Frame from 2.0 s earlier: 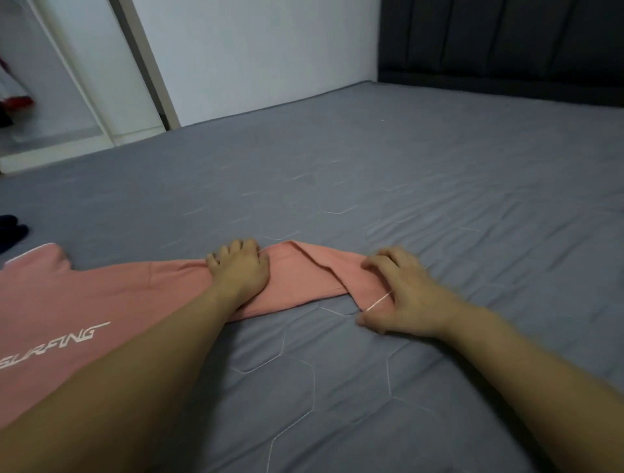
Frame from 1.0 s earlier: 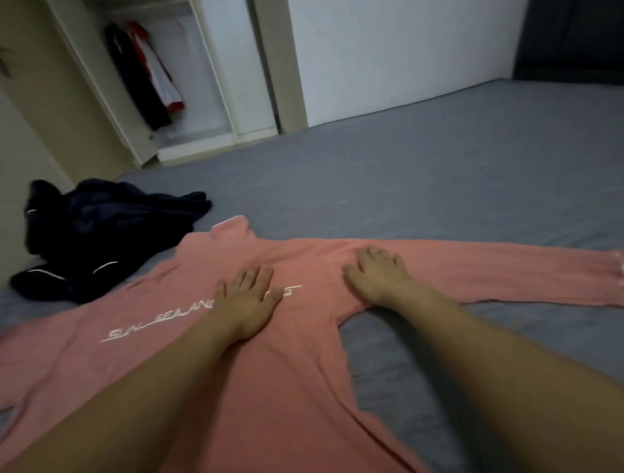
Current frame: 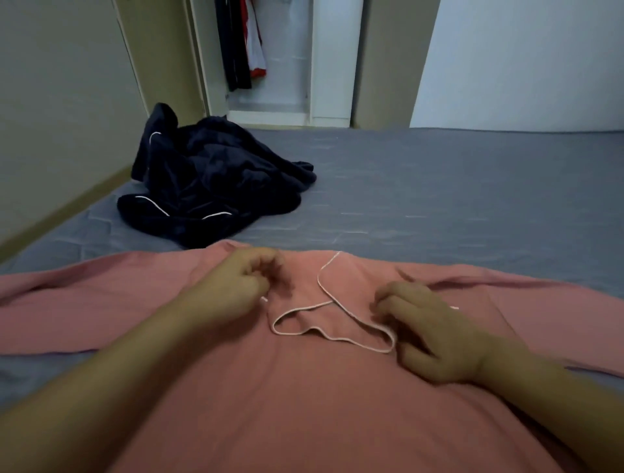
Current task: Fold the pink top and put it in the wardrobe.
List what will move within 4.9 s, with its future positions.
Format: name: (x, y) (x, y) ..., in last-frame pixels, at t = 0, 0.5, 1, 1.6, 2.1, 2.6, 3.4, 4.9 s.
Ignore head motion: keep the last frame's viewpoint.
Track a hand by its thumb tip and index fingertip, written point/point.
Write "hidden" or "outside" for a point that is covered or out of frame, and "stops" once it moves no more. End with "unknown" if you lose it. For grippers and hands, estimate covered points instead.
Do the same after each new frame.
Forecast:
pink pajama top: (312, 380) (324, 393) (320, 385) (293, 388) (246, 427) (224, 362) (349, 383) (446, 290)
left hand: (259, 287)/(290, 281) (322, 310)/(322, 280) (309, 334)/(298, 331) (262, 310)/(247, 277) outside outside (355, 345)/(375, 320) outside
right hand: (397, 335)/(382, 315) (350, 319)/(343, 279) (372, 319)/(388, 319) (327, 311)/(339, 275) (3, 322)/(18, 268) outside (433, 254)/(415, 292) outside

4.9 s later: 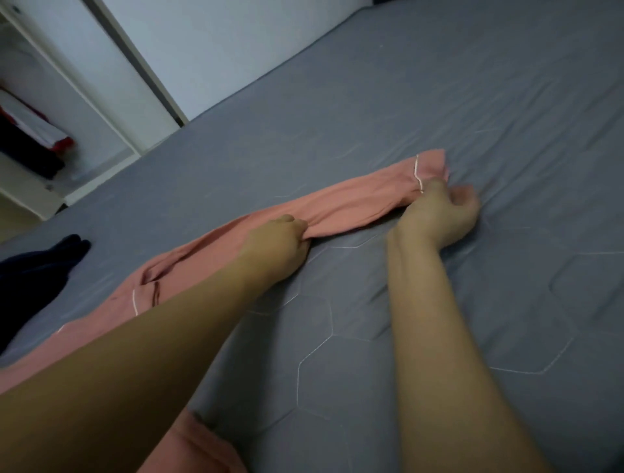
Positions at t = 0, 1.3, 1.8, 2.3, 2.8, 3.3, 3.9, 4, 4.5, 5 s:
pink pajama top: (195, 273) (221, 377) (170, 394) (180, 390) (204, 402) (204, 402) (169, 424) (161, 416) (153, 417) (154, 371)
left hand: (307, 232)/(302, 232) (189, 257)/(191, 258) outside outside outside outside/(23, 432) outside outside outside outside
right hand: (431, 183)/(446, 177) (223, 258)/(228, 242) (95, 339)/(123, 304) (114, 288)/(135, 280) (67, 359)/(88, 321) (76, 442)/(90, 382) outside/(109, 457) outside outside (137, 381)/(154, 353)

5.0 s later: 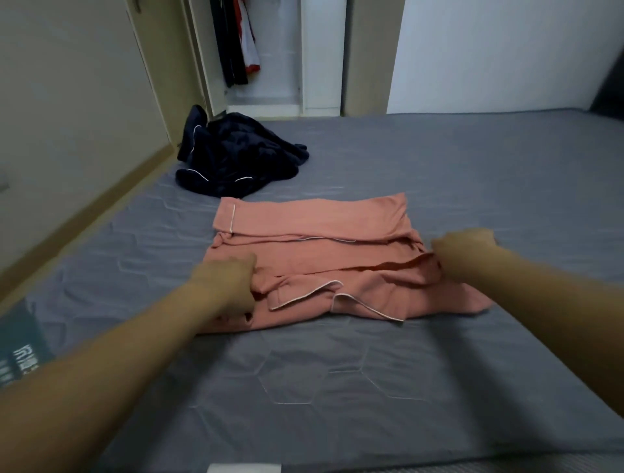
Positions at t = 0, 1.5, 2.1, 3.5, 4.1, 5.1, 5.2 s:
pink pajama top: (322, 263) (316, 272) (320, 263) (319, 236) (318, 249) (324, 264) (322, 264)
left hand: (242, 303)/(243, 272) (262, 218)/(297, 207) (267, 226)/(289, 212) (219, 243)/(213, 250) (223, 235)/(192, 235) (280, 203)/(274, 209) (280, 199)/(274, 206)
right hand: (448, 256)/(441, 249) (355, 205)/(356, 208) (374, 208)/(392, 194) (433, 224)/(433, 234) (425, 236)/(434, 248) (407, 192)/(417, 191) (390, 186)/(397, 172)

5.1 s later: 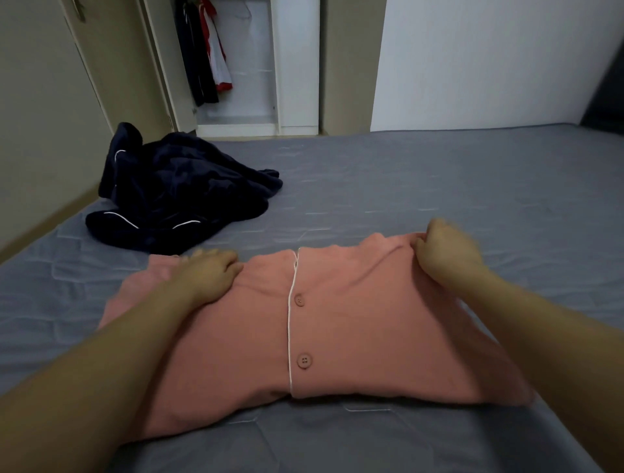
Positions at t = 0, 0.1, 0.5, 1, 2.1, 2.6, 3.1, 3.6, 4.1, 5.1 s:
pink pajama top: (307, 322) (305, 322) (289, 326) (285, 326) (391, 317) (393, 327) (379, 324) (361, 314) (385, 152) hidden
left hand: (239, 259)/(230, 268) (238, 253)/(230, 264) (215, 260)/(203, 267) (191, 274)/(182, 279) (404, 209)/(394, 222) (418, 243)/(393, 237) (382, 308)/(359, 267) (326, 252)/(292, 269) (310, 122)/(323, 188) unknown
right hand: (422, 239)/(434, 237) (398, 233)/(405, 212) (330, 269)/(335, 253) (123, 457)/(185, 364) (489, 339)/(488, 367) (480, 360)/(488, 371) (416, 286)/(436, 295) (381, 251)/(401, 281) (415, 43)/(388, 130) unknown

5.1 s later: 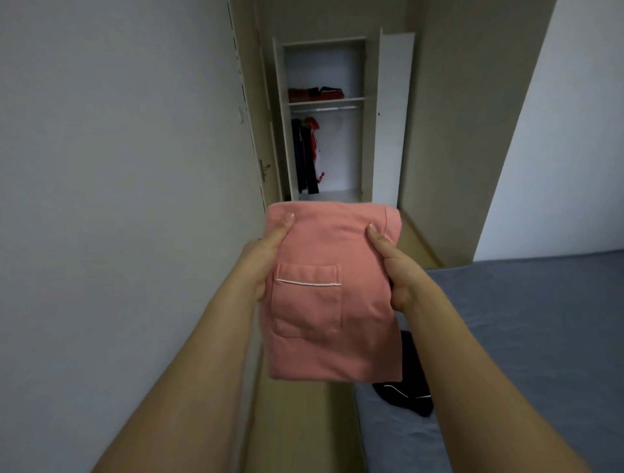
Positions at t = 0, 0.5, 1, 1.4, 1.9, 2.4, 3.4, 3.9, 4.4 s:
pink pajama top: (331, 293) (290, 209) (292, 155) (303, 128) (314, 111) (318, 95) (328, 93) (325, 91) hidden
left hand: (296, 213)/(297, 238) (267, 163)/(266, 182) (277, 127)/(276, 141) (295, 108)/(295, 119) (307, 95)/(307, 102) (318, 83)/(316, 85) (335, 89)/(336, 87) (349, 83)/(350, 83) (371, 97)/(376, 95)
right hand: (363, 226)/(351, 242) (305, 169)/(306, 180) (301, 130)/(304, 140) (313, 110)/(314, 120) (323, 98)/(321, 102) (327, 88)/(326, 90) (339, 89)/(338, 90) (353, 92)/(357, 89) (370, 102)/(377, 99)

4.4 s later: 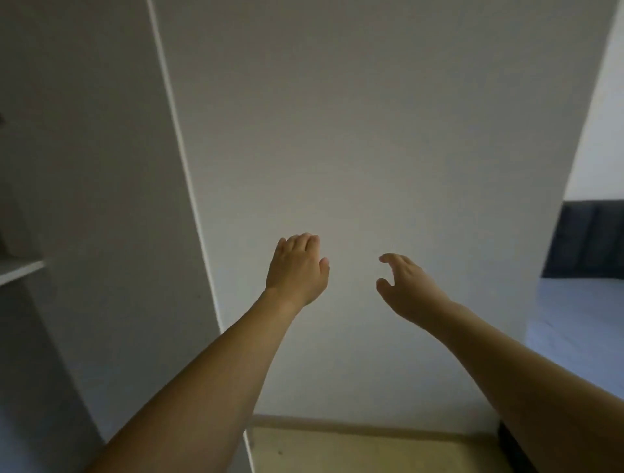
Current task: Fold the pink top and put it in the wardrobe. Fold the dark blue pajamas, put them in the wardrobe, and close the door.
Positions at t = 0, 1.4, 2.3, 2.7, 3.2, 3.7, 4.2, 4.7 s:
left hand: (323, 256)/(315, 241) outside outside outside outside outside outside outside
right hand: (377, 277)/(380, 255) outside outside outside outside outside outside outside

